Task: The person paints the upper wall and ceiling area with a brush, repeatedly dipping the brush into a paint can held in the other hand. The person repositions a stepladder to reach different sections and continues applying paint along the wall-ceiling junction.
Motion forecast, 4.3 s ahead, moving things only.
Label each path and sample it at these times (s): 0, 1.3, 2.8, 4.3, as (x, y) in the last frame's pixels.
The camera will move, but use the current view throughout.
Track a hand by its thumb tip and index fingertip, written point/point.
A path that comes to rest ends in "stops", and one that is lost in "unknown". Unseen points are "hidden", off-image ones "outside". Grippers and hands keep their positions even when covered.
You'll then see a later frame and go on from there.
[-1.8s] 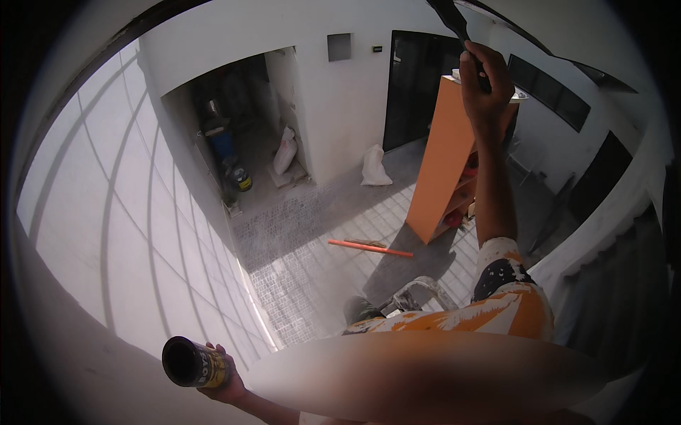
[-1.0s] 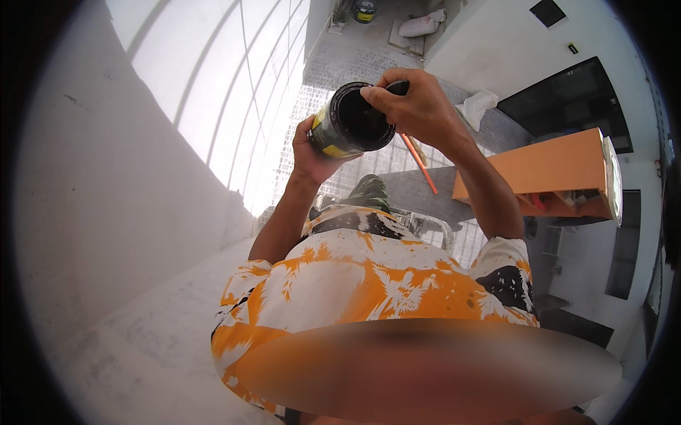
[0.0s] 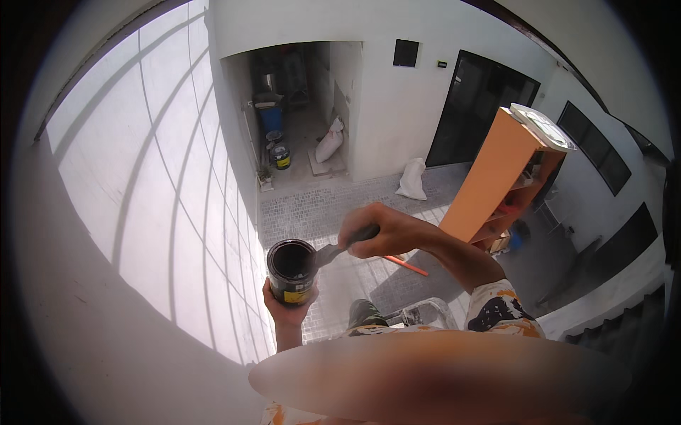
black paint can with yellow label: (292, 273) (304, 257) (309, 279) (309, 275)
dark paintbrush: (340, 245) (367, 233) (388, 45) (430, 37)
left hand: (269, 278)/(291, 263) (279, 266)/(306, 251) (280, 285)/(308, 271) (281, 282)/(310, 269)
right hand: (358, 252)/(346, 246) (400, 218)/(393, 225) (400, 91)/(394, 72) (434, 73)/(433, 53)

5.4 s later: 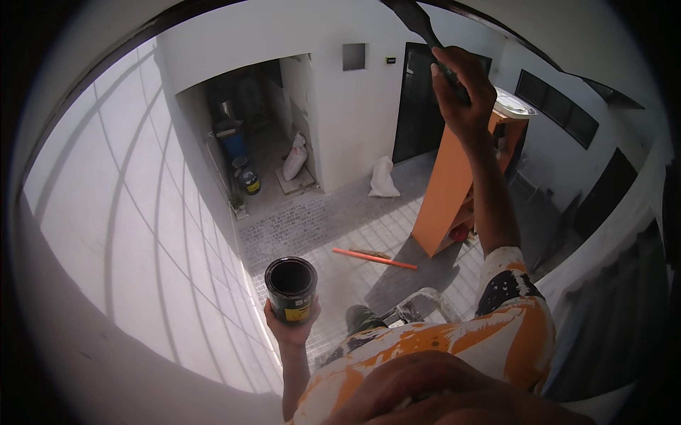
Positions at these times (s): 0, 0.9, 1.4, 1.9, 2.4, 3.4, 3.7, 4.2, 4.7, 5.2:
dark paintbrush: (432, 40) (356, 28) (429, 39) (369, 29) (391, 20) (424, 36) (433, 41) (408, 21) (392, 14) (385, 4)
right hand: (434, 68)/(434, 50) (407, 36)/(385, 33) (453, 42)/(442, 44) (418, 38)/(397, 34) (441, 30)/(425, 31) (494, 59)/(482, 58) (472, 58)/(459, 59) (447, 32)/(435, 33) (443, 26)/(433, 28) (461, 31)/(451, 35)

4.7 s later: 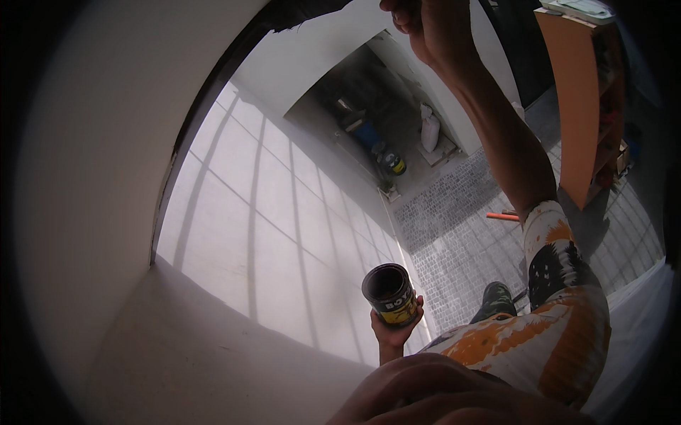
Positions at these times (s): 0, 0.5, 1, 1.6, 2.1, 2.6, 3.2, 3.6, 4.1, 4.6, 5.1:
dark paintbrush: (335, 4) (316, 3) hidden hidden outside outside outside outside outside (338, 43) (341, 50)
right hand: outside outside outside outside outside outside outside outside (537, 10)/outside (338, 92)/(351, 62) (322, 117)/(348, 72)

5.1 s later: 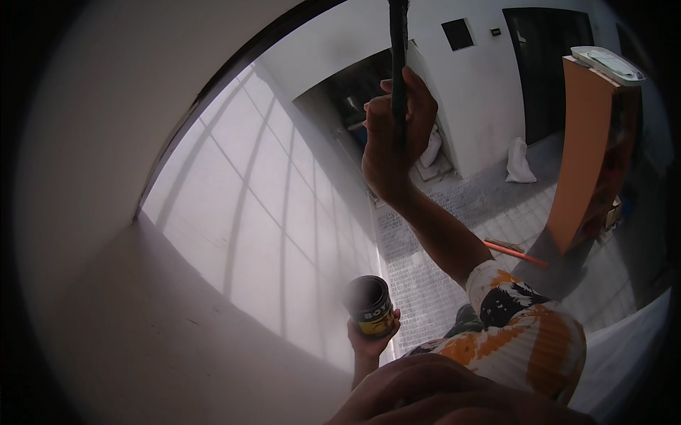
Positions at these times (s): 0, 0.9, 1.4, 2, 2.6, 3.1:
dark paintbrush: (398, 48) (396, 71) (397, 5) (421, 1) (395, 2) (389, 20)
right hand: (361, 107)/(397, 71) (413, 94)/(413, 76) outside outside/(454, 1) outside (439, 11)/(418, 11)

